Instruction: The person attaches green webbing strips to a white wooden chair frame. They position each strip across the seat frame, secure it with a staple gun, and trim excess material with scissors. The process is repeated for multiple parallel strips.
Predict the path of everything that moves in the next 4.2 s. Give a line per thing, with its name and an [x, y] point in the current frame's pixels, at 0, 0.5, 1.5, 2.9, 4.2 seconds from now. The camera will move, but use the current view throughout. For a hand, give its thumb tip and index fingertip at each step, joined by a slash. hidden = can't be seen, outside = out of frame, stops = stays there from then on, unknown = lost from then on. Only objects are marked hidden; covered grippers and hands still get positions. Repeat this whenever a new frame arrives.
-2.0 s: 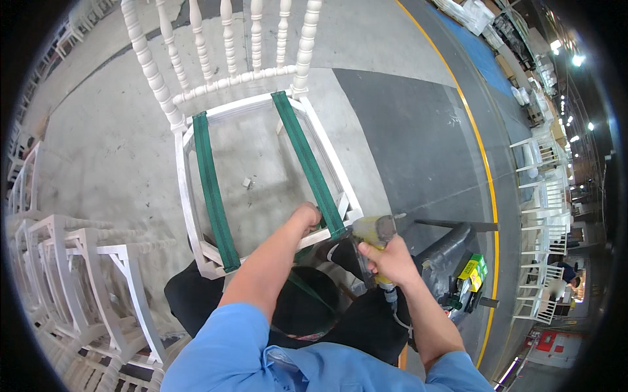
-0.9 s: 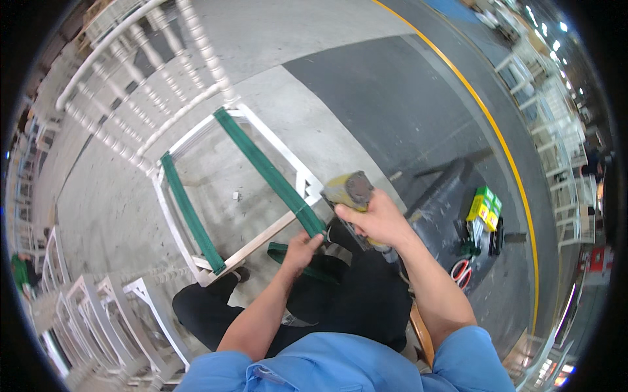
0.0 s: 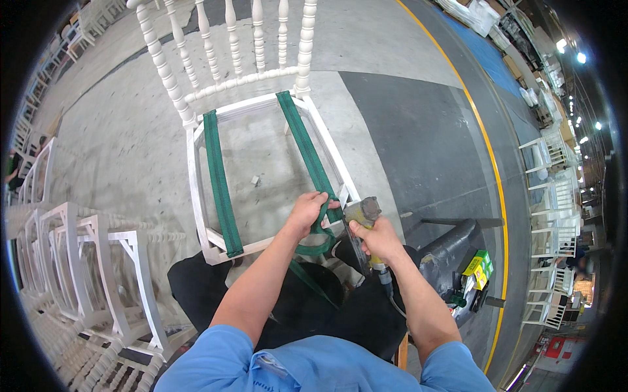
yellow pneumatic staple gun: [365, 227] [357, 233] [442, 279] [447, 273] [447, 273]
red-handled scissors: [444, 316] [444, 316] [444, 316] [378, 223] [453, 310]
green webbing strip: [308, 152] [308, 151] [288, 148] [301, 155] [308, 158]
left hand: [327, 192]/[334, 197] [324, 192]/[333, 198] [331, 211]/[322, 211] [331, 201]/[335, 207] [296, 245]/[286, 245]
right hand: [349, 223]/[355, 227] [340, 228]/[347, 229] [445, 259]/[435, 266] [374, 237]/[375, 216] [442, 304]/[452, 298]

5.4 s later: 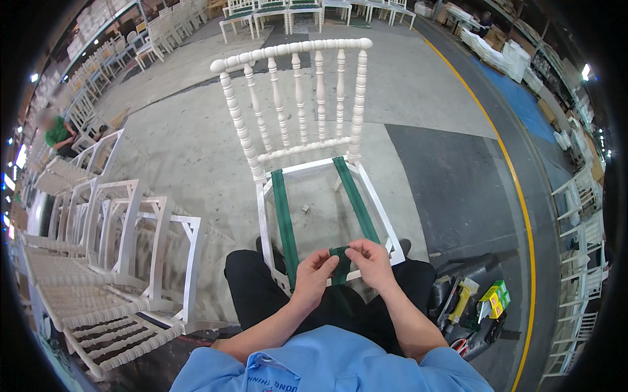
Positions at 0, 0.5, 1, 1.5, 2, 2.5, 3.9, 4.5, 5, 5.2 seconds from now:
yellow pneumatic staple gun: [460, 302] [460, 302] [460, 302] [460, 302] [460, 302] [460, 302] [362, 175] [316, 170] stops
green webbing strip: [339, 267] [331, 258] [322, 246] [322, 223] [322, 227] [318, 229] [322, 229] stops
left hand: [335, 257]/[338, 254] [325, 245]/[326, 243] [310, 219]/[306, 213] [311, 215]/[309, 205] [311, 186]/[306, 170] [306, 187]/[302, 172] [313, 185]/[310, 169] [315, 187]/[313, 171] [311, 184]/[304, 179] [314, 187]/[313, 190]
right hand: [347, 253]/[346, 249] [338, 243]/[337, 236] [318, 208]/[317, 205] [309, 167]/[311, 168] [305, 168]/[310, 170] [398, 198]/[397, 196] [360, 170]/[363, 173] [311, 166]/[315, 171] stops

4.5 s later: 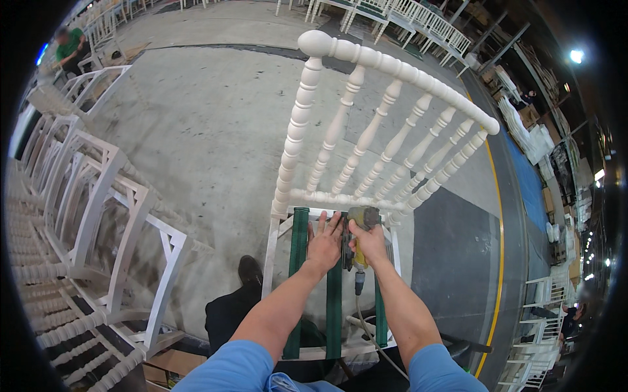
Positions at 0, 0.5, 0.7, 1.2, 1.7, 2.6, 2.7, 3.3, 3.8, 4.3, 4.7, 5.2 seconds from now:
yellow pneumatic staple gun: [360, 235] [362, 236] [358, 236] [354, 235] [354, 235] [452, 314] [473, 341] [431, 381] stops
green webbing strip: [334, 286] [335, 285] [333, 285] [334, 284] [334, 285] [341, 283] [334, 281] [331, 292] [333, 269] [338, 273] stops
left hand: [340, 238]/[343, 218] [337, 233]/[330, 223] [337, 235]/[333, 236] [337, 236]/[333, 237] [338, 236]/[332, 237] [349, 271]/[353, 274] [340, 285]/[344, 286] [331, 338]/[335, 340] [330, 314]/[336, 315] [339, 339]/[344, 345] [341, 336]/[335, 328] [346, 325]/[326, 311]
right hand: [349, 220]/[350, 225] [353, 221]/[352, 225] [348, 220]/[348, 226] [343, 220]/[343, 227] [343, 223]/[344, 229] [455, 298]/[452, 297] [480, 326]/[476, 326] [447, 370]/[436, 370] [432, 363]/[430, 358] [332, 327]/[328, 334] [339, 329]/[333, 332] [334, 346]/[334, 347]

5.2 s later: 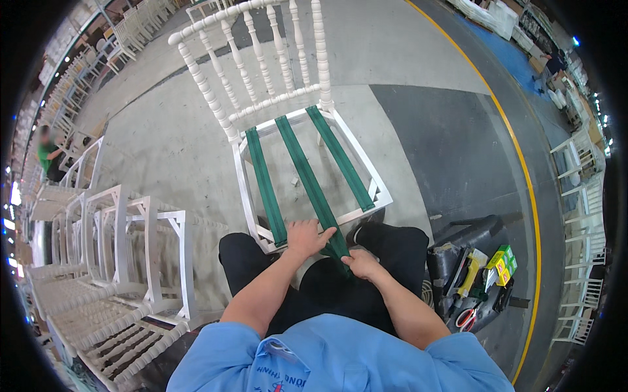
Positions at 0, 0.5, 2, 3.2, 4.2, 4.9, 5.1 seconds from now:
green webbing strip: [311, 184] [310, 176] [306, 182] [298, 195] [301, 195] [308, 191] [306, 193]
left hand: [335, 230]/[316, 226] [338, 235]/[318, 235] [337, 237]/[316, 236] [328, 244]/[315, 238] [329, 243]/[318, 240] [329, 245]/[316, 239] [325, 249]/[318, 239]
right hand: [340, 258]/[344, 260] [335, 242]/[338, 239] [332, 220]/[324, 223] [319, 246]/[325, 244] [321, 254]/[325, 255] [319, 235]/[323, 241] [322, 223]/[320, 230]

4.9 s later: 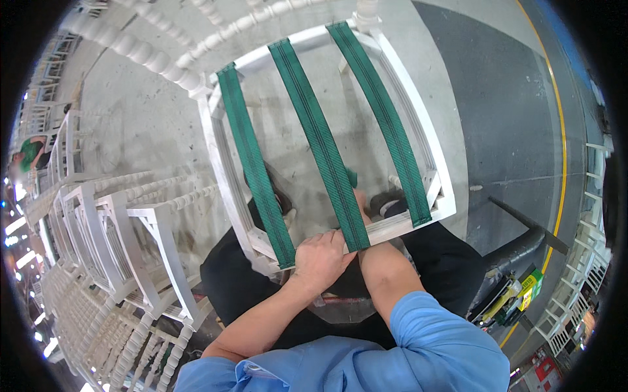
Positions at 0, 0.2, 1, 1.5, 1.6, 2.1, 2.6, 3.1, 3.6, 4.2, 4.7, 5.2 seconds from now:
yellow pneumatic staple gun: [501, 298] [501, 298] [501, 298] [501, 298] [501, 298] [493, 289] [490, 318] [391, 264] [389, 264] [391, 274] [441, 314] [439, 310]
white wooden chair frame: [292, 76] [293, 73] [283, 78] [272, 82] [296, 81] [281, 76] [292, 73] [297, 71] [296, 71] [306, 68] [294, 71] [294, 71]
green webbing strip: [324, 145] [322, 149] [313, 147] [302, 149] [324, 146] [311, 141] [326, 136] [333, 134] [332, 132] [342, 131] [330, 147] [331, 160]
left hand: [354, 251]/[336, 241] [348, 254]/[339, 237] [349, 232]/[353, 229] [338, 221]/[340, 224] [341, 220]/[345, 223] [341, 216]/[342, 217] [349, 215]/[352, 219] [352, 214]/[356, 218] [354, 212]/[356, 216] [359, 213]/[361, 216] [354, 245]/[352, 229] [373, 262]/[379, 250]
right hand: [336, 196]/[340, 202] [341, 183]/[338, 191] [310, 154]/[301, 159] [339, 213]/[335, 225] [363, 242]/[363, 252] [493, 283]/[497, 280] [487, 307]/[494, 291] [372, 262]/[381, 256] [366, 266]/[378, 260] [370, 275]/[380, 270] [432, 318]/[432, 308] [428, 320]/[426, 312]

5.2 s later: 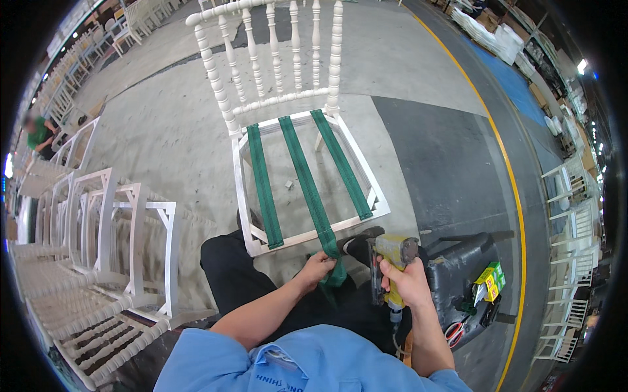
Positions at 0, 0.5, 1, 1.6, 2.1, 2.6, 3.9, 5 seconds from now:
yellow pneumatic staple gun: [391, 268] [367, 254] [351, 241] [346, 240] [347, 242] [399, 245] [462, 279] [462, 279]
red-handled scissors: [457, 330] [457, 330] hidden hidden hidden hidden [457, 331] [341, 231]
green webbing strip: [308, 184] [303, 178] [304, 174] [305, 173] [304, 172] [306, 175] [313, 181] [305, 177]
left hand: [337, 261]/[342, 254] [319, 251]/[324, 257] [317, 207]/[326, 212] [315, 207]/[324, 211] [315, 206]/[325, 212] [318, 220]/[325, 224] [322, 243]/[324, 249] [311, 217]/[314, 228]
right hand: [381, 262]/[379, 261] [356, 251]/[357, 252] [338, 240]/[344, 242] [334, 240]/[342, 242] [332, 242]/[340, 245] [388, 242]/[390, 240] [447, 333]/[459, 332] [346, 236]/[340, 225]

